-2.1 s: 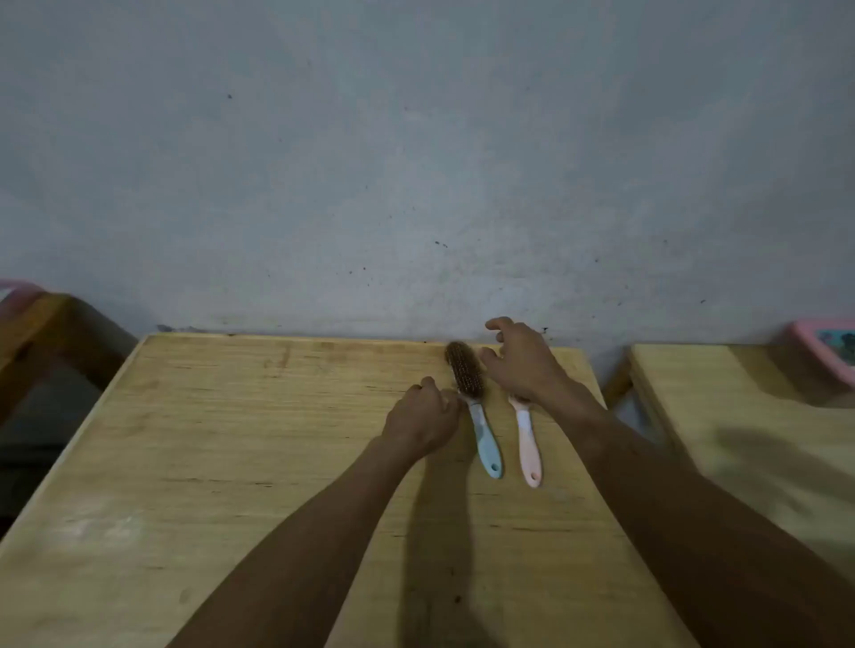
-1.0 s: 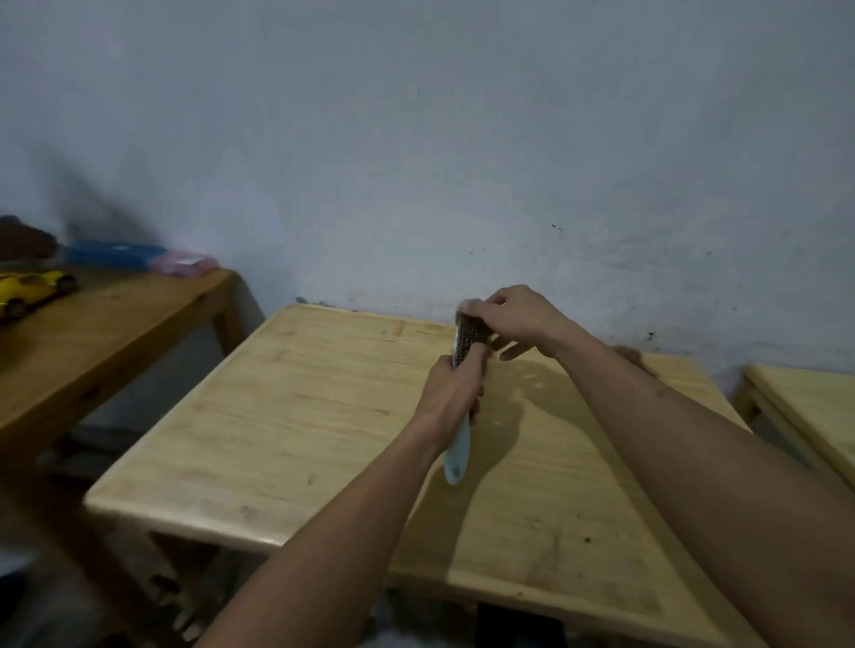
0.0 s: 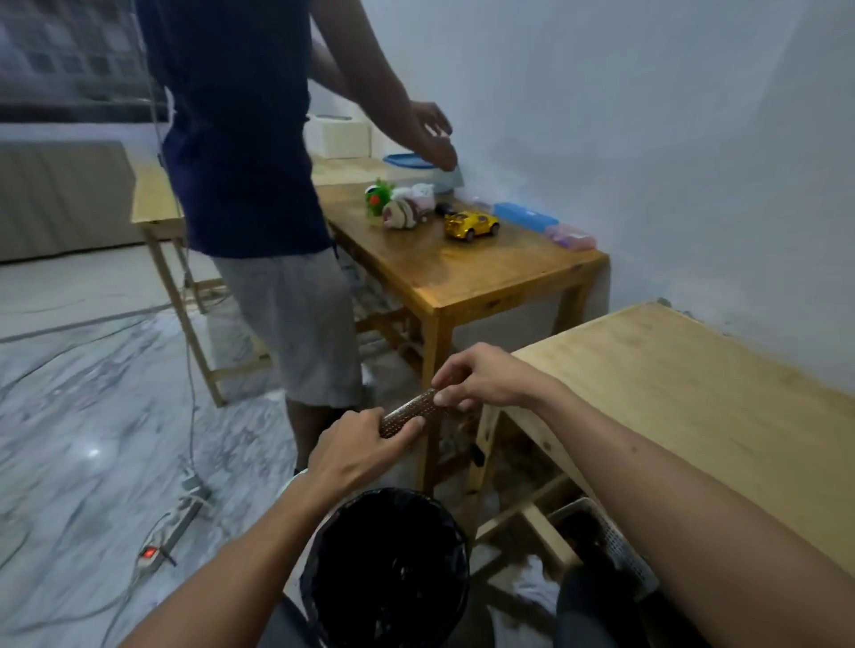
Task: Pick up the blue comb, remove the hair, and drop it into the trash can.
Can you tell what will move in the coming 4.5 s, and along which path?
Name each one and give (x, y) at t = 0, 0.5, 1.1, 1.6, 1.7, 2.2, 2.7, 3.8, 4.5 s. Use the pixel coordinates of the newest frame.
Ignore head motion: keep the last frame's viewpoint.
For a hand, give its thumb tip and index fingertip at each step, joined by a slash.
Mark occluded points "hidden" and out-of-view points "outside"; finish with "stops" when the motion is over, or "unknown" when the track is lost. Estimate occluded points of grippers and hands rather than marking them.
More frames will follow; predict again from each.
light blue hairbrush: (374, 430) (333, 520) (337, 521) (287, 531) (296, 524) (290, 529) (297, 513) (295, 502) (309, 501)
clump of brown hair: (412, 412) (382, 491) (383, 502) (363, 502) (353, 498) (368, 504) (379, 501) (387, 510) (400, 517)
left hand: (424, 417)/(383, 442) (378, 504)/(341, 515) (384, 507)/(343, 522) (336, 508)/(293, 540) (345, 501)/(304, 532) (342, 510)/(299, 528) (353, 501)/(310, 508) (346, 491)/(304, 492) (348, 479)/(316, 519)
right hand: (437, 397)/(435, 386) (417, 464)/(416, 468) (407, 488)/(413, 474) (458, 484)/(457, 486) (440, 483)/(440, 478) (399, 486)/(400, 494) (386, 470)/(394, 457) (391, 483)/(392, 485) (408, 487)/(407, 493)

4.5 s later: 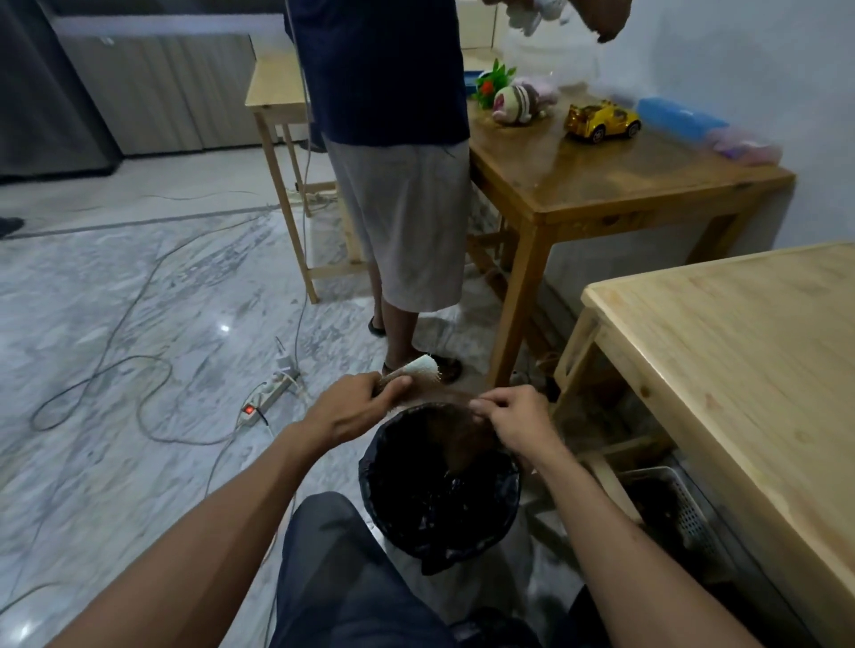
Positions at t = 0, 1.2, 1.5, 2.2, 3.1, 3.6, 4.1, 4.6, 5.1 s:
light blue hairbrush: (370, 390) (321, 404) (381, 397) (352, 391) (387, 394) (399, 409) (394, 405) (385, 388) (391, 383)
clump of brown hair: (457, 428) (463, 429) (442, 431) (456, 442) (447, 438) (446, 434) (447, 455) (470, 457) (450, 452)
left hand: (410, 378)/(374, 407) (341, 368)/(338, 392) (400, 371)/(392, 389) (364, 367)/(360, 387) (401, 371)/(397, 388) (404, 432)/(411, 417) (400, 406)/(402, 422) (390, 384)/(380, 406) (398, 378)/(387, 399)
right hand: (470, 401)/(469, 407) (499, 389)/(493, 396) (466, 377)/(467, 367) (491, 381)/(490, 389) (468, 399)/(468, 397) (455, 387)/(456, 364) (444, 399)/(443, 417) (457, 403)/(460, 390) (435, 382)/(433, 407)

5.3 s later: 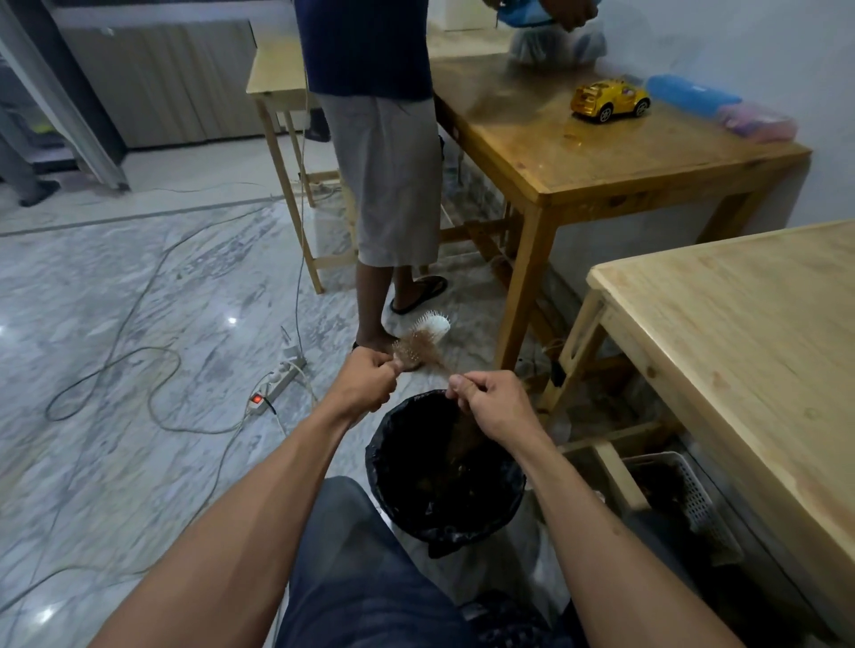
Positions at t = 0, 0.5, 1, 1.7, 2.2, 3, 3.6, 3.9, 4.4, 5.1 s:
light blue hairbrush: (393, 366) (394, 360) (386, 356) (368, 358) (400, 360) (400, 357) (364, 355) (397, 358) (380, 356) (387, 361)
clump of brown hair: (461, 434) (448, 431) (465, 446) (442, 419) (434, 428) (437, 417) (451, 440) (435, 432) (457, 440) (450, 429)
left hand: (398, 364)/(400, 378) (399, 359)/(385, 384) (390, 356)/(385, 372) (375, 353)/(363, 380) (404, 372)/(398, 380) (401, 361)/(402, 364) (367, 362)/(360, 368) (407, 363)/(395, 374) (373, 373)/(368, 370) (389, 369)/(379, 381)
right hand: (453, 375)/(448, 399) (440, 367)/(440, 390) (461, 408)/(457, 386) (468, 392)/(459, 394) (440, 371)/(432, 376) (451, 362)/(463, 342) (451, 376)/(444, 401) (437, 362)/(444, 356) (449, 381)/(443, 393) (444, 368)/(437, 385)

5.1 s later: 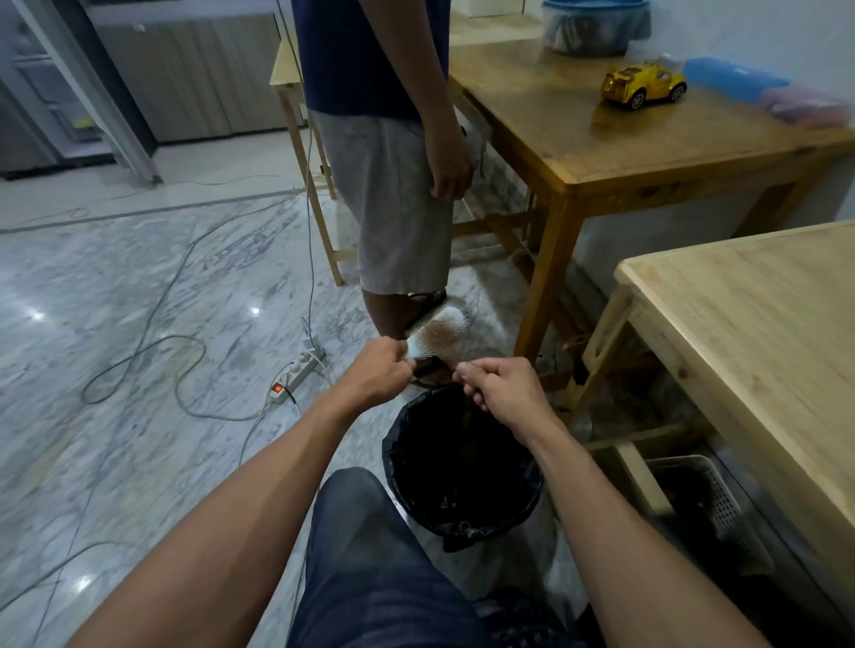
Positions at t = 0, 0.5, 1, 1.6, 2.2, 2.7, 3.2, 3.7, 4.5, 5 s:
light blue hairbrush: (405, 354) (418, 352) (394, 360) (402, 358) (408, 358) (423, 357) (419, 371) (443, 371) (427, 370) (418, 362)
clump of brown hair: (468, 425) (455, 377) (466, 397) (466, 404) (463, 405) (461, 402) (467, 421) (472, 403) (465, 404) (473, 432)
left hand: (406, 362)/(397, 374) (416, 360)/(409, 370) (393, 369)/(382, 382) (398, 368)/(392, 381) (411, 364)/(405, 376) (423, 365)/(416, 379) (419, 381)/(417, 386) (444, 380)/(435, 372) (433, 377)/(424, 381) (424, 368)/(428, 383)
right hand: (462, 363)/(455, 379) (456, 347)/(455, 359) (477, 384)/(470, 394) (477, 370)/(477, 383) (466, 358)/(464, 373) (460, 338)/(451, 348) (474, 372)/(474, 395) (466, 362)/(471, 391) (470, 365)/(473, 380) (484, 426)/(485, 433)

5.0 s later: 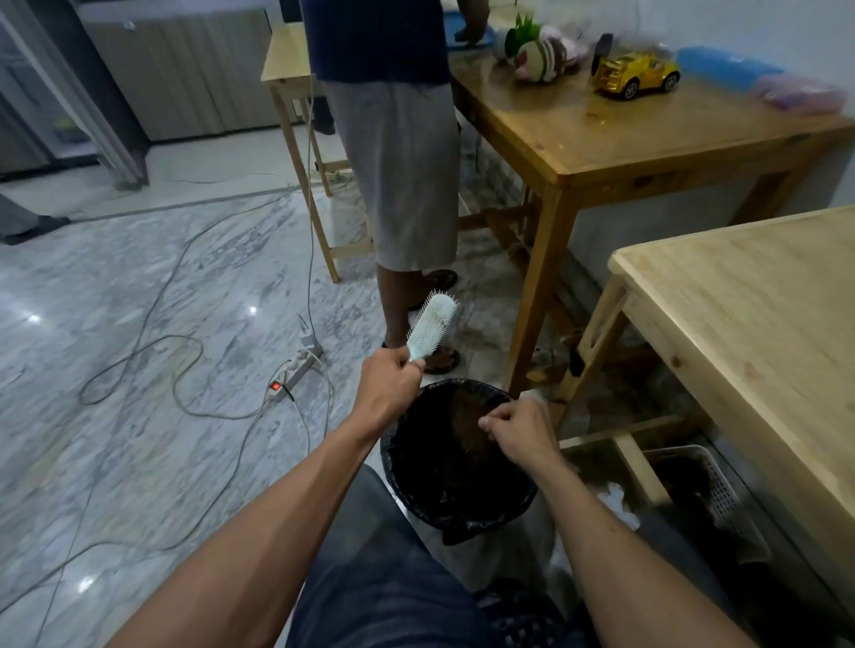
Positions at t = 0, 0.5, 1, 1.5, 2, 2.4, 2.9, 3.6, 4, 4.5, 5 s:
light blue hairbrush: (413, 357) (441, 368) (421, 337) (423, 368) (423, 386) (407, 373) (424, 383) (403, 365) (404, 371) (409, 376) (387, 374)
clump of brown hair: (469, 425) (460, 407) (464, 443) (467, 474) stops
left hand: (418, 362)/(423, 377) (445, 372)/(439, 382) (429, 341)/(419, 360) (426, 378)/(426, 382) (427, 395)/(424, 385) (412, 380)/(406, 372) (424, 394)/(424, 368) (405, 372)/(402, 362) (408, 376)/(405, 371) (414, 387)/(416, 373) (386, 379)/(386, 374)
right hand: (480, 419)/(481, 426) (455, 375)/(451, 370) (475, 447)/(471, 406) (480, 376)/(474, 376) (467, 372)/(469, 378) (485, 365)/(481, 375) (471, 360)/(469, 369) (484, 390)/(491, 418) (502, 407)/(491, 395) (458, 383)/(454, 366) (490, 405)/(483, 390)

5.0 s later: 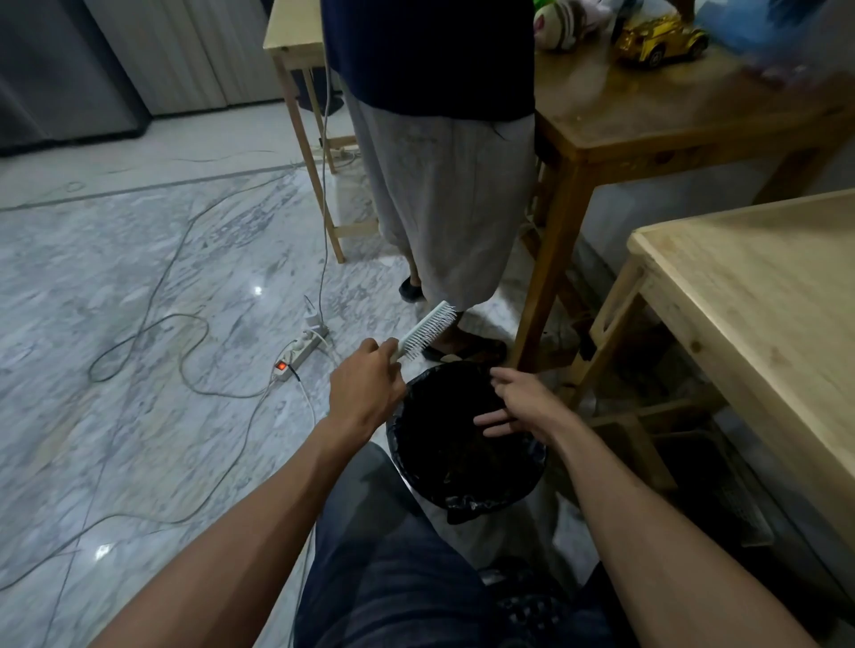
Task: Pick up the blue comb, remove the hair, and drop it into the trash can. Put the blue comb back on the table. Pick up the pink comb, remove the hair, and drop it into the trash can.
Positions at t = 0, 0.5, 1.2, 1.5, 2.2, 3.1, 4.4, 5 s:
light blue hairbrush: (394, 355) (416, 362) (475, 299) (585, 209) outside outside outside outside
left hand: (393, 360)/(393, 356) (423, 366)/(421, 348) (467, 320)/(467, 303) (592, 226)/(594, 199) outside outside unknown
right hand: (498, 388)/(491, 373) (497, 361)/(498, 381) (525, 252)/(534, 247) (701, 137)/(715, 133) outside outside unknown

